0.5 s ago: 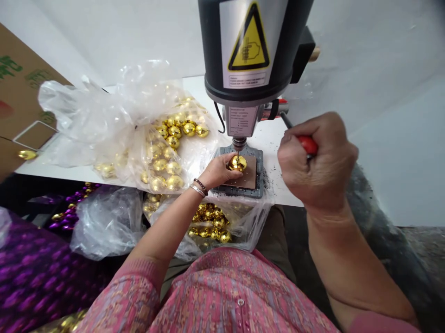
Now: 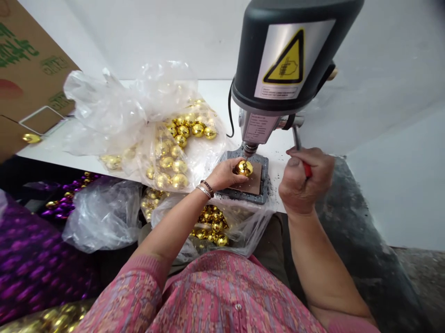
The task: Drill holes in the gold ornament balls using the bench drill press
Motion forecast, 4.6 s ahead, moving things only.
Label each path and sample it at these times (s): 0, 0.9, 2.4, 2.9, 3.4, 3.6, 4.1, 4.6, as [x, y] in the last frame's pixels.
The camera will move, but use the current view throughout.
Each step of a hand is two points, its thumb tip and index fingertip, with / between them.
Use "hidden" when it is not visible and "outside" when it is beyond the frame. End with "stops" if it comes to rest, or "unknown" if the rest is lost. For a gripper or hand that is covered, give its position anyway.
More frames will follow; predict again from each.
drill press feed lever with red grip: [302, 159] [324, 114] [323, 117] [329, 103] [334, 90] [338, 123] [309, 156] [304, 159]
gold ornament ball: [245, 169] [217, 199] hidden hidden hidden hidden hidden hidden
gold ornament ball: [210, 132] [210, 132] [227, 165] [240, 165] [244, 169] stops
left hand: [246, 179]/[248, 165] [215, 210]/[222, 187] [228, 161]/[231, 164] [246, 169]/[243, 162] [248, 178]/[242, 158] stops
right hand: [292, 163]/[289, 155] [343, 80]/[318, 105] [347, 83]/[328, 115] unknown

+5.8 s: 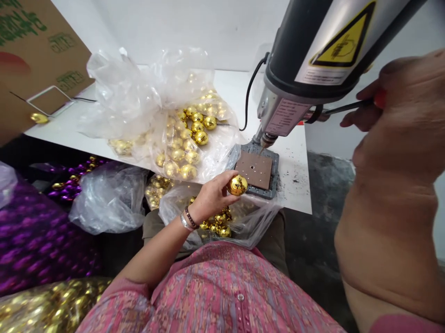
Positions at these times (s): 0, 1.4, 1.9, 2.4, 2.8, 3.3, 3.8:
drill press feed lever with red grip: [365, 103] [360, 109] [355, 122] [350, 134] [347, 143] [330, 154] [314, 155]
gold ornament ball: [201, 138] [237, 153] [250, 160] [253, 162] stops
left hand: [237, 196]/[240, 175] [242, 155]/[241, 151] [253, 168]/[253, 153] [258, 171]/[255, 153] [258, 172]/[257, 154] [258, 172]/[257, 155] [259, 171]/[259, 160]
right hand: [400, 56]/[378, 85] [380, 83]/[379, 100] unknown

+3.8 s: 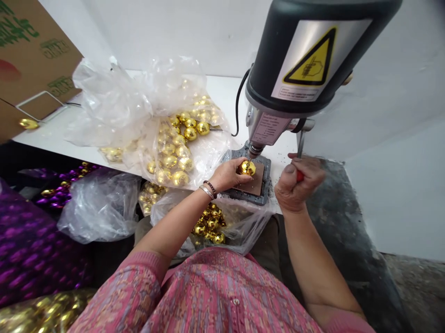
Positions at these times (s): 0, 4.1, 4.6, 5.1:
drill press feed lever with red grip: [300, 165] hidden [341, 119] [327, 156]
gold ornament ball: [190, 133] [249, 168] stops

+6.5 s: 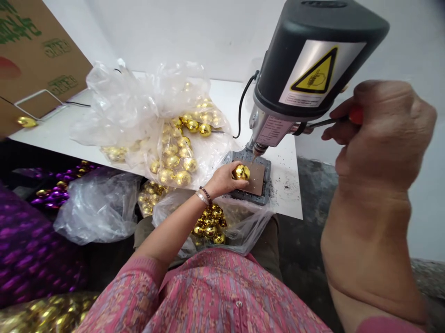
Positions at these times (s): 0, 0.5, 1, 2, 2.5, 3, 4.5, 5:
drill press feed lever with red grip: [343, 118] [343, 123] [345, 126] hidden hidden [352, 101] [347, 112] hidden
gold ornament ball: [204, 130] [204, 130] [215, 140] [241, 166] [249, 169] [249, 168] [240, 179] hidden
left hand: [246, 185]/[247, 172] [205, 133]/[205, 135] unknown
right hand: [360, 81]/[337, 97] [356, 95]/[334, 114] [356, 106]/[329, 124] unknown

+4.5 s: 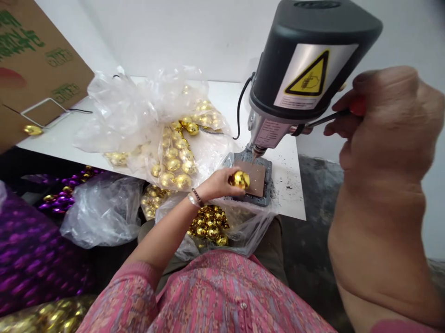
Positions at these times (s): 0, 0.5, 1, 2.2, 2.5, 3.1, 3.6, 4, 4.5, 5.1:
drill press feed lever with red grip: [345, 112] hidden hidden [348, 106] [339, 122] [318, 162] [302, 167] [337, 124] [338, 126] [333, 130]
gold ornament ball: [192, 129] [192, 127] [208, 137] [246, 169] [248, 171] [249, 170] [250, 171] [246, 172] hidden hidden
left hand: [243, 194]/[245, 178] [192, 131]/[192, 128] [210, 142]/[211, 133] [247, 179]/[248, 162] [249, 180]/[250, 162] [250, 180]/[252, 167] [250, 180]/[251, 171] [249, 182]/[249, 171] [200, 160]/[204, 159] [203, 167]/[199, 152]

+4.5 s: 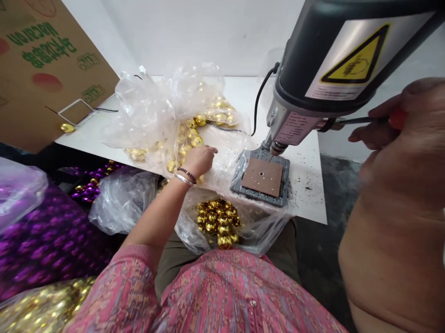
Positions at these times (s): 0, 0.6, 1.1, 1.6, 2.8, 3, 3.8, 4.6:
drill press feed lever with red grip: [381, 119] [375, 124] [375, 125] [380, 121] [354, 159] [351, 161] [382, 116] [390, 107]
gold ornament ball: hidden [216, 156] [248, 165] [259, 166] [265, 169] [266, 169] [265, 168] hidden
left hand: [214, 157]/[218, 155] [217, 164]/[213, 148] [253, 166]/[245, 160] [263, 178]/[260, 157] [269, 177]/[267, 160] [269, 177]/[267, 161] [269, 177]/[266, 163] [205, 157]/[203, 151]
right hand: [425, 81]/[389, 106] [411, 96]/[381, 119] [411, 97]/[396, 123] [410, 96]/[398, 126] [340, 157]/[337, 157] [337, 162]/[332, 158] [422, 88]/[373, 116] [436, 54]/[384, 75]

